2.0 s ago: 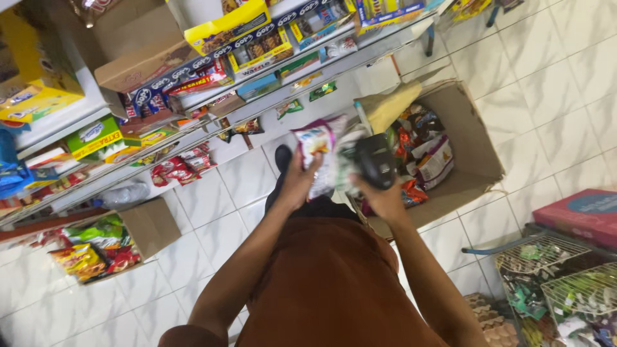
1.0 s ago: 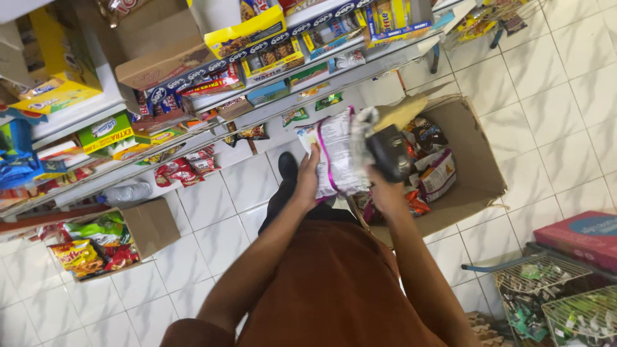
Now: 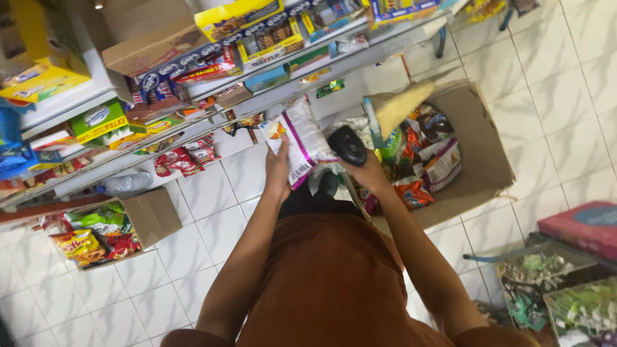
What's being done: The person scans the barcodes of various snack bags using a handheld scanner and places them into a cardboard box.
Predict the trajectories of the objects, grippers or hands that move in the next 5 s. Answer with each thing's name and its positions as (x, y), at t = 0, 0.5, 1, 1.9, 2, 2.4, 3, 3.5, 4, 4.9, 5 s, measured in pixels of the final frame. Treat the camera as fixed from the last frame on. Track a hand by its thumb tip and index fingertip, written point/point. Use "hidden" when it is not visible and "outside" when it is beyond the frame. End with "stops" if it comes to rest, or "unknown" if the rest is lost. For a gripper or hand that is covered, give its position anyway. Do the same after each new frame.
black handheld barcode scanner: (347, 146) (373, 135) (359, 117) (224, 164) (210, 173) (225, 164) (230, 167) (221, 172) (193, 215) stops
purple Tic Tac snack bag: (297, 141) (310, 141) (312, 119) (186, 181) (175, 188) (173, 186) (185, 204) (179, 206) (178, 184) stops
green-and-white checkered cloth: (349, 140) (348, 139) (345, 142) (338, 148) stops
left hand: (284, 136)/(287, 129) (312, 148)/(299, 133) (299, 154)/(281, 121) (170, 182)/(174, 173) (167, 188)/(170, 177) (159, 201)/(156, 185) (154, 194)/(163, 191) (154, 205)/(159, 194) (158, 178)/(166, 180) stops
right hand: (340, 159)/(344, 151) (353, 147)/(359, 130) (329, 133)/(346, 111) (209, 179)/(219, 160) (197, 185)/(204, 166) (201, 177)/(213, 166) (206, 183)/(217, 168) (200, 188)/(209, 176) (190, 234)/(198, 216) (196, 235)/(204, 222) (196, 234)/(204, 220)

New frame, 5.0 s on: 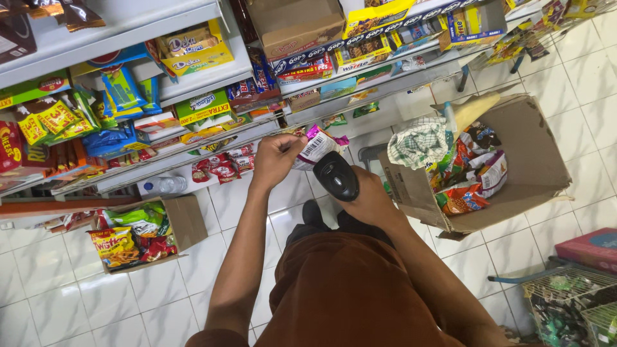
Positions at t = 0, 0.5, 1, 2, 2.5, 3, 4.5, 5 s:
black handheld barcode scanner: (336, 176) (339, 176) (370, 134) outside hidden hidden outside (524, 122)
purple Tic Tac snack bag: (318, 148) (319, 148) (333, 139) outside hidden hidden hidden hidden
left hand: (305, 140)/(305, 144) (307, 143)/(307, 147) (343, 177)/(344, 168) outside unknown
right hand: (334, 193)/(342, 180) (334, 193)/(343, 178) (360, 140)/(357, 129) outside unknown

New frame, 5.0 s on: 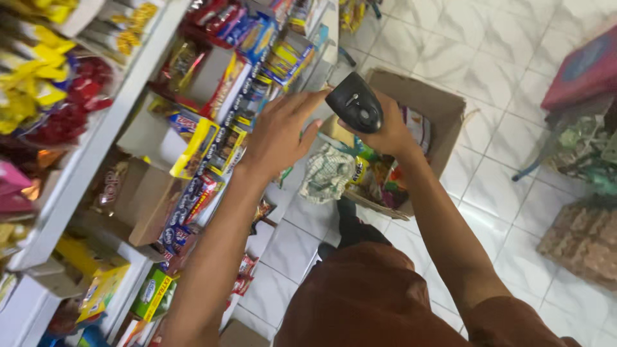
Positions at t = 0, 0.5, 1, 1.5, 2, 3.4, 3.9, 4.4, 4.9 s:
black handheld barcode scanner: (355, 103) (411, 141) (382, 144) (399, 140) (409, 143) (327, 165) (330, 156) (269, 258) (270, 290)
green Tic Tac snack bag: hidden (370, 132) (370, 132) (378, 128) (385, 129) (290, 185) (273, 211) (246, 233) (215, 269)
green-and-white checkered cloth: (327, 173) (327, 173) (332, 163) (333, 160) (333, 163) (326, 162) (300, 185) (248, 276) (235, 285)
left hand: (318, 125)/(324, 94) (358, 176)/(362, 166) (355, 181)/(360, 158) (357, 178)/(358, 160) (360, 174)/(360, 166) (294, 195)/(285, 189) (283, 216)/(275, 207) (271, 251)/(266, 238) (254, 272)/(244, 255)
right hand: (342, 124)/(352, 107) (395, 149)/(396, 149) (374, 143)/(369, 148) (387, 143)/(391, 141) (401, 146)/(395, 143) (337, 176)/(333, 152) (322, 180)/(326, 165) (269, 274)/(258, 242) (272, 289)/(248, 275)

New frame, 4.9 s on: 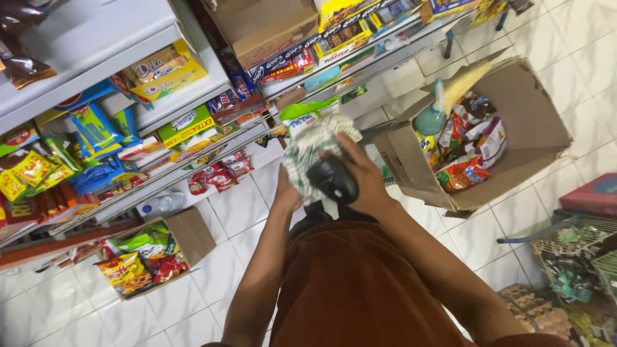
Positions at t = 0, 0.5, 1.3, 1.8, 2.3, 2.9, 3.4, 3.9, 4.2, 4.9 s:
black handheld barcode scanner: (333, 179) (341, 152) (314, 177) (337, 164) (387, 162) (465, 146) (437, 116) (423, 113) (379, 132) (285, 202)
green Tic Tac snack bag: (308, 120) (319, 177) (282, 136) (295, 148) (337, 144) (377, 134) (381, 125) (381, 117) (337, 137) (276, 231)
green-and-white checkered cloth: (316, 149) (320, 134) (302, 129) (320, 117) (360, 129) (443, 117) (422, 109) (424, 119) stops
left hand: (315, 158)/(312, 138) (314, 169)/(317, 150) (297, 162)/(290, 141) (311, 164)/(292, 144) (322, 151)/(339, 144) (369, 142)/(376, 137) (374, 135)/(363, 126) (392, 141)/(363, 119) (347, 163)/(317, 142) (277, 228)/(272, 222)
right hand: (330, 182)/(325, 151) (332, 164)/(344, 119) (310, 185)/(306, 152) (333, 172)/(329, 138) (363, 178)/(370, 153) (446, 161)/(452, 145) (432, 135)/(436, 122) (409, 134)/(411, 121) (366, 154)/(366, 140) (282, 222)/(279, 211)

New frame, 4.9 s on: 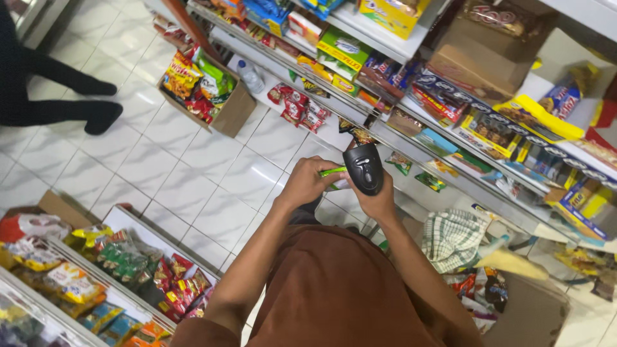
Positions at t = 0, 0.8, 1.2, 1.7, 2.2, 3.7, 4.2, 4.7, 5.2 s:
black handheld barcode scanner: (363, 169) (343, 157) (329, 180) (334, 175) (334, 175) outside hidden hidden hidden
green Tic Tac snack bag: (335, 176) (305, 175) (304, 160) (308, 155) (307, 148) hidden hidden hidden hidden
left hand: (343, 175)/(342, 168) (299, 164)/(301, 164) (295, 154)/(301, 156) (300, 151)/(305, 154) (299, 145)/(304, 146) unknown
right hand: (346, 176)/(351, 169) (328, 171)/(337, 156) (323, 195)/(328, 178) (326, 189)/(331, 174) (328, 188)/(334, 174) outside unknown

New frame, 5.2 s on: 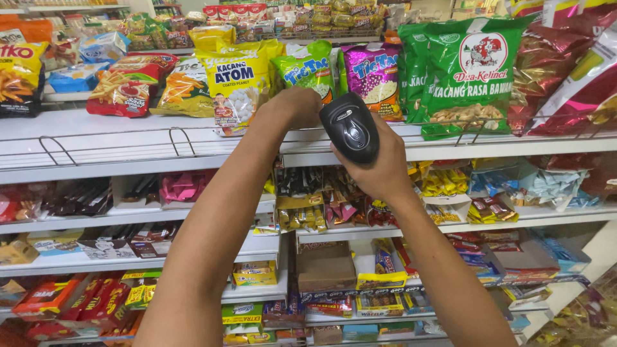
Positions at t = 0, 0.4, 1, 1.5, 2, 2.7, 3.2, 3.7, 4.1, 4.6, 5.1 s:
black handheld barcode scanner: (350, 129) (422, 156) outside outside outside outside outside outside outside outside outside
green Tic Tac snack bag: (307, 73) (321, 91) hidden hidden hidden hidden hidden hidden hidden hidden hidden
dark brown Tic Tac snack bag: outside outside outside outside outside outside (429, 328) outside outside outside outside
left hand: (321, 123)/(314, 121) (380, 130)/(375, 121) (502, 346)/(508, 337) outside outside outside outside/(412, 324) outside outside outside outside
right hand: (333, 147)/(345, 119) (390, 160)/(417, 141) outside outside outside outside outside outside outside outside outside

